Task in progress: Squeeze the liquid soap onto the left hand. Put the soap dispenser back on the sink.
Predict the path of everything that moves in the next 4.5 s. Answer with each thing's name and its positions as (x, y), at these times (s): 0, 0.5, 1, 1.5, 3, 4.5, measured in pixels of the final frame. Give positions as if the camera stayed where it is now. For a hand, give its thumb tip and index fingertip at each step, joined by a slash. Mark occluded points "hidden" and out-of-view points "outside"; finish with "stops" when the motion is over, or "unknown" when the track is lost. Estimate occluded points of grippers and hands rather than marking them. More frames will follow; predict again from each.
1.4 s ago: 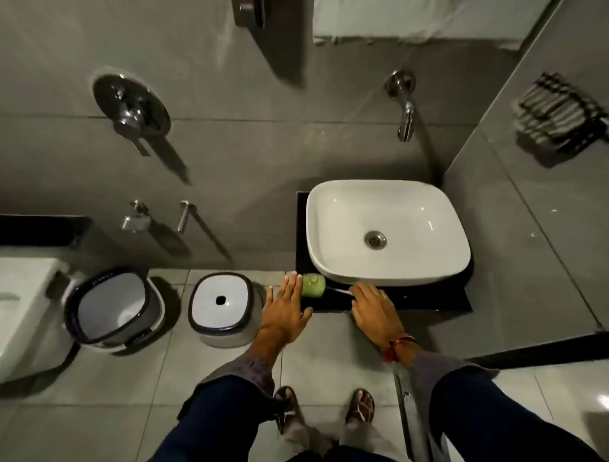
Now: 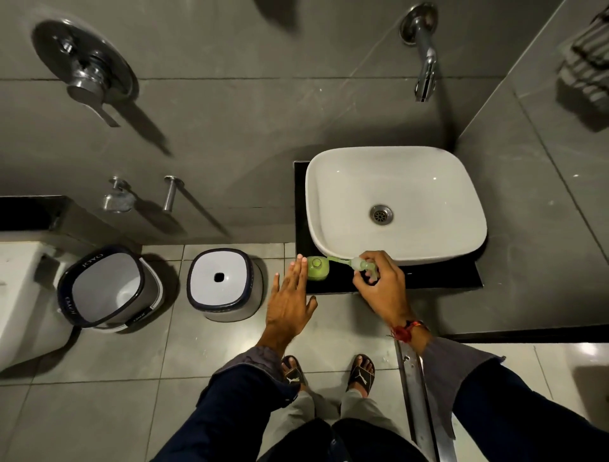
soap dispenser pump with dip tube: (360, 264) (343, 264) (320, 264) (316, 263) (313, 259) (322, 258)
right hand: (359, 274)/(363, 260) (342, 270)/(341, 260) (319, 268)/(319, 255) (314, 264)/(318, 253) (305, 264)/(321, 259) (320, 265)/(310, 258)

